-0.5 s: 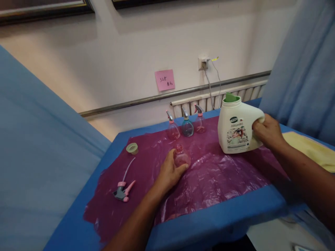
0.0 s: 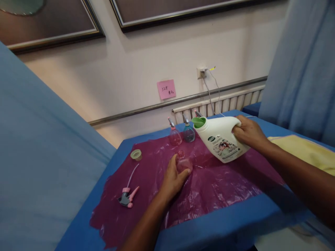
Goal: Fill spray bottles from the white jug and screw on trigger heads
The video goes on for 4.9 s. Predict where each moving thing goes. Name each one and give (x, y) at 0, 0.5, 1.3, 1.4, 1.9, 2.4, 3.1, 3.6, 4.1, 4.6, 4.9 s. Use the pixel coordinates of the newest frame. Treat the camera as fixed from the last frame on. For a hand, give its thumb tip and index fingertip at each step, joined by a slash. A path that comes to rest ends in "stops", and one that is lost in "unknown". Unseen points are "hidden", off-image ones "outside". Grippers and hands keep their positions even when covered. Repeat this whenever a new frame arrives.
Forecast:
white detergent jug with green spout: (222, 139) (218, 140) (210, 145) (209, 146) (207, 148) (206, 149) stops
clear pink spray bottle: (183, 164) (175, 162) (159, 158) (158, 159) (155, 162) (155, 164) (154, 165) (154, 165) (155, 164) stops
right hand: (234, 127)/(233, 127) (227, 127)/(225, 127) (216, 130)/(217, 130) (215, 130)/(216, 130) (211, 132)/(212, 132) (209, 134)/(210, 134) (207, 136)/(208, 135) stops

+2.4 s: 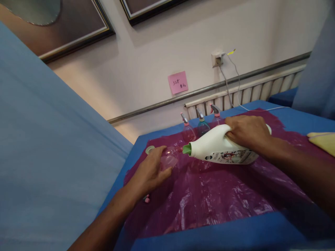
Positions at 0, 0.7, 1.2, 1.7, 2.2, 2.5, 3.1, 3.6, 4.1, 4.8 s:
left hand: (169, 168)/(168, 149) (167, 171)/(170, 153) (165, 171)/(169, 154) (163, 170)/(168, 152) stops
right hand: (227, 130)/(229, 129) (225, 132)/(226, 130) (224, 131)/(225, 129) (223, 132)/(223, 130) (224, 132)/(224, 130) stops

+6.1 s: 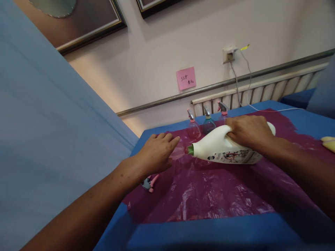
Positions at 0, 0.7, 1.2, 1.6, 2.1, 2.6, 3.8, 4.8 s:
white detergent jug with green spout: (227, 146) (227, 146) (227, 146) (227, 146) (228, 144) (231, 142) (268, 131) (280, 130)
clear pink spray bottle: (177, 150) (177, 149) (178, 149) (180, 148) (183, 143) (188, 138) (195, 151) (202, 157)
left hand: (167, 158)/(179, 140) (168, 157)/(180, 140) (168, 153)/(182, 138) (170, 149)/(182, 140) (178, 142)/(187, 140) (181, 135)/(190, 132) (199, 156)/(189, 144) (204, 167)/(194, 148)
right hand: (230, 130)/(231, 128) (228, 130)/(230, 128) (230, 130)/(231, 128) (230, 129)/(230, 127) (230, 128)/(231, 127) (234, 125)/(234, 124) (284, 123)/(279, 123) unknown

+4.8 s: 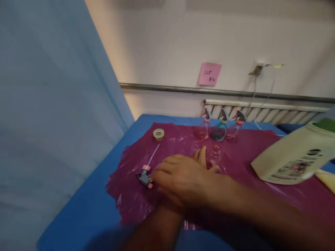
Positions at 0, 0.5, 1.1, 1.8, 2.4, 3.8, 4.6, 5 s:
pink and grey trigger head: (145, 177) (146, 177) (218, 119) (223, 128) (223, 141) (218, 137) (217, 139) (218, 136)
left hand: (215, 170)/(205, 148) (214, 165)/(204, 146) (216, 161)/(207, 146) unknown

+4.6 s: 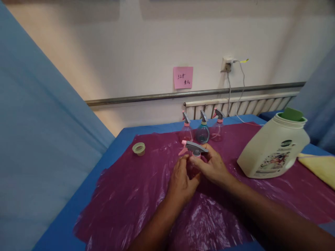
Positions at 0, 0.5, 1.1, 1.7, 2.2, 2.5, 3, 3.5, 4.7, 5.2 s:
left hand: (200, 173)/(192, 157) (200, 173)/(192, 155) (199, 173)/(193, 156) (200, 171)/(195, 157) (199, 175)/(191, 154) (199, 175)/(190, 154) (199, 175)/(186, 154) (182, 167)/(183, 178) unknown
right hand: (192, 157)/(196, 156) (192, 156)/(197, 153) (193, 156)/(196, 154) (192, 156)/(193, 150) (206, 150)/(203, 148) (210, 149)/(207, 148) (210, 149)/(207, 145) (211, 160)/(211, 165) (204, 192)/(212, 200) (208, 188)/(216, 202)

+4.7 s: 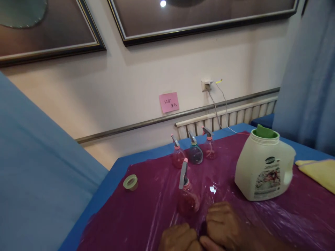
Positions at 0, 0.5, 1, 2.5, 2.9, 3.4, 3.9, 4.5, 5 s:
clear pink spray bottle: (188, 200) (188, 200) (188, 200) (188, 200) (188, 200) (188, 200) (188, 200) (188, 200) (195, 197)
pink and grey trigger head: (184, 175) (184, 175) (184, 175) (184, 175) (184, 175) (184, 175) (184, 175) (184, 175) (191, 171)
right hand: (201, 237)/(214, 245) (205, 231)/(219, 248) (207, 230)/(219, 249) (198, 224)/(212, 236) (199, 211)/(213, 228) (203, 190)/(216, 216) (207, 185)/(215, 214) (208, 184)/(216, 206) (199, 196)/(204, 187)

